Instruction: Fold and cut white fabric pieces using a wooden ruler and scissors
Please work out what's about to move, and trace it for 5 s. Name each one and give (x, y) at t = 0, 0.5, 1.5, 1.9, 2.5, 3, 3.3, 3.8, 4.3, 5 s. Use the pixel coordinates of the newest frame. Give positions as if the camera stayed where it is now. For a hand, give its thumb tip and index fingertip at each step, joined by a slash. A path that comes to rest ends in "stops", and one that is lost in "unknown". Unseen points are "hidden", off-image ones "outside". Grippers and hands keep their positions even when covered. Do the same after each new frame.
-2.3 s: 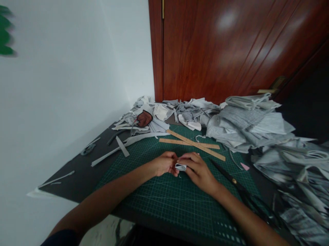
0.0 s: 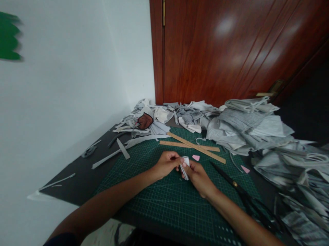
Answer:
small folded white fabric piece: (185, 167) (184, 170) (223, 132) hidden hidden hidden hidden hidden hidden hidden
dark gray fabric strip: (115, 139) (115, 139) (115, 139) (115, 139) (118, 130) (121, 123) (155, 129) (132, 137) (110, 145) (110, 145)
left hand: (186, 159)/(181, 163) (188, 162)/(184, 164) (172, 147)/(170, 152) (139, 128)/(137, 130) (118, 139)/(118, 139) (115, 120)/(118, 123) (152, 128)/(153, 129) (126, 125)/(125, 122) (140, 137)/(142, 133) (139, 138)/(143, 136)
right hand: (181, 161)/(180, 171) (178, 166)/(179, 173) (213, 144)/(210, 142) unknown

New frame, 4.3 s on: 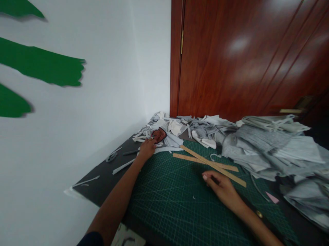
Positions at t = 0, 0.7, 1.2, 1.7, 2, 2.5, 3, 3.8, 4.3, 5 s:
long white fabric strip: hidden hidden (147, 132) (200, 174) (194, 186) (207, 203) (204, 204) (212, 211) (217, 211) (217, 211)
brown cloth with black trim: (159, 135) (159, 135) (159, 135) (159, 135) (159, 135) (159, 135) (159, 135) (184, 151) (202, 169) (210, 176)
left hand: (155, 146)/(158, 143) (155, 147)/(159, 146) (146, 131)/(145, 133) (204, 179)/(197, 179) (198, 174)/(196, 181) (201, 176)/(196, 180) (177, 151)/(177, 150) (174, 144)/(175, 143) (193, 163)/(188, 158) (198, 170)/(191, 175)
right hand: (204, 175)/(201, 178) (200, 181)/(199, 185) (200, 180)/(199, 185) (190, 195)/(190, 179) (193, 183)/(190, 186) (199, 177)/(196, 184) (197, 179)/(198, 183) (200, 178)/(205, 168) (213, 167)/(211, 165) (219, 169)/(213, 168)

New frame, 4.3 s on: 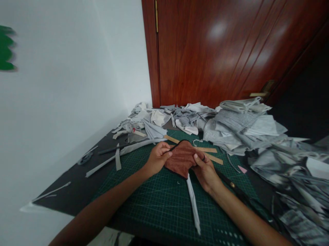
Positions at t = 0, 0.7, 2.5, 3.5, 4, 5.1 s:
long white fabric strip: (193, 202) (193, 202) (193, 202) (193, 202) (192, 189) (187, 176)
brown cloth with black trim: (181, 159) (190, 163) (183, 164) (129, 137) stops
left hand: (175, 153)/(171, 148) (180, 159)/(174, 165) (170, 147)/(171, 154) (127, 121)/(137, 126) (171, 150)/(169, 145) (182, 163)/(178, 164)
right hand: (194, 154)/(192, 151) (199, 155)/(194, 154) (199, 152)/(196, 157) (193, 156)/(192, 163) (183, 167)/(183, 168) (185, 162)/(186, 169)

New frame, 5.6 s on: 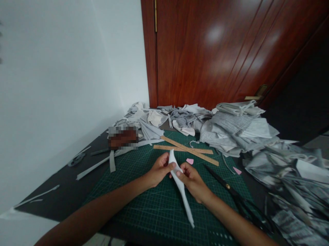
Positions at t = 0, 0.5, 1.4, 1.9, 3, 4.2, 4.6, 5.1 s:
long white fabric strip: (182, 189) (184, 192) (173, 177) (170, 177) (132, 136) stops
white rectangular fabric piece: (188, 131) (188, 131) (188, 131) (184, 130) (173, 178) (182, 181) (181, 178) (180, 179)
left hand: (178, 164)/(174, 163) (182, 180)/(180, 168) (173, 158)/(172, 160) (172, 158)/(171, 160) (178, 178)/(175, 170) (180, 186)/(191, 184) (183, 183)/(191, 178) (160, 151)/(161, 140)
right hand: (176, 171)/(182, 175) (178, 168)/(178, 172) (182, 137)/(182, 137) (185, 134)/(185, 136) (182, 164)/(185, 167) (202, 154)/(199, 154) (199, 154)/(199, 152) (201, 158)/(204, 162)

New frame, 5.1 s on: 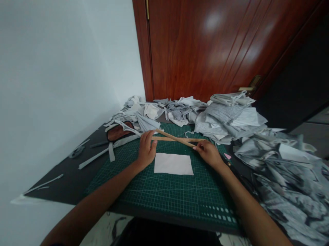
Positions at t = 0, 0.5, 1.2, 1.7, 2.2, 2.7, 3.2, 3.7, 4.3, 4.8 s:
white rectangular fabric piece: (173, 164) (173, 164) (177, 166) (175, 167) (172, 174) stops
wooden ruler: (182, 141) (178, 161) (179, 164) (179, 167) (177, 174) (177, 182) (177, 180) stops
left hand: (155, 141)/(156, 131) (166, 163)/(167, 147) (168, 166)/(170, 162) (186, 189)/(180, 167) (191, 199)/(183, 176) (193, 213)/(184, 185) (193, 201)/(185, 182) (176, 182)/(181, 182) (172, 181)/(181, 177) (175, 184)/(183, 179)
right hand: (194, 146)/(197, 150) (193, 165)/(194, 162) (191, 170)/(193, 168) (184, 168)/(182, 163) (181, 167)/(180, 160) (181, 168)/(176, 163) (180, 167)/(174, 165) stops

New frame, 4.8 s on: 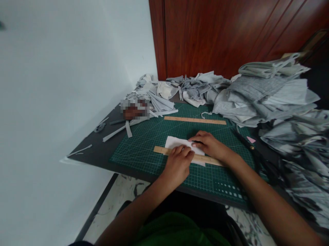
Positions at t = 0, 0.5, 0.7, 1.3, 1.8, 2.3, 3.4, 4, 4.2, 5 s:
left hand: (188, 160)/(196, 156) (188, 161)/(194, 158) (189, 159)/(195, 152) (206, 206)/(189, 166) (202, 201)/(191, 167) (200, 197)/(191, 169) (171, 155)/(175, 152) (171, 154)/(174, 154) (172, 154)/(174, 154) (186, 158)/(188, 155)
right hand: (193, 144)/(187, 142) (194, 144)/(187, 139) (191, 147)/(185, 145) (187, 153)/(182, 155) (193, 154)/(189, 153) (190, 156)/(187, 157) (189, 157)/(187, 157) (190, 157)/(188, 159) (190, 158)/(188, 159) (191, 150)/(187, 152)

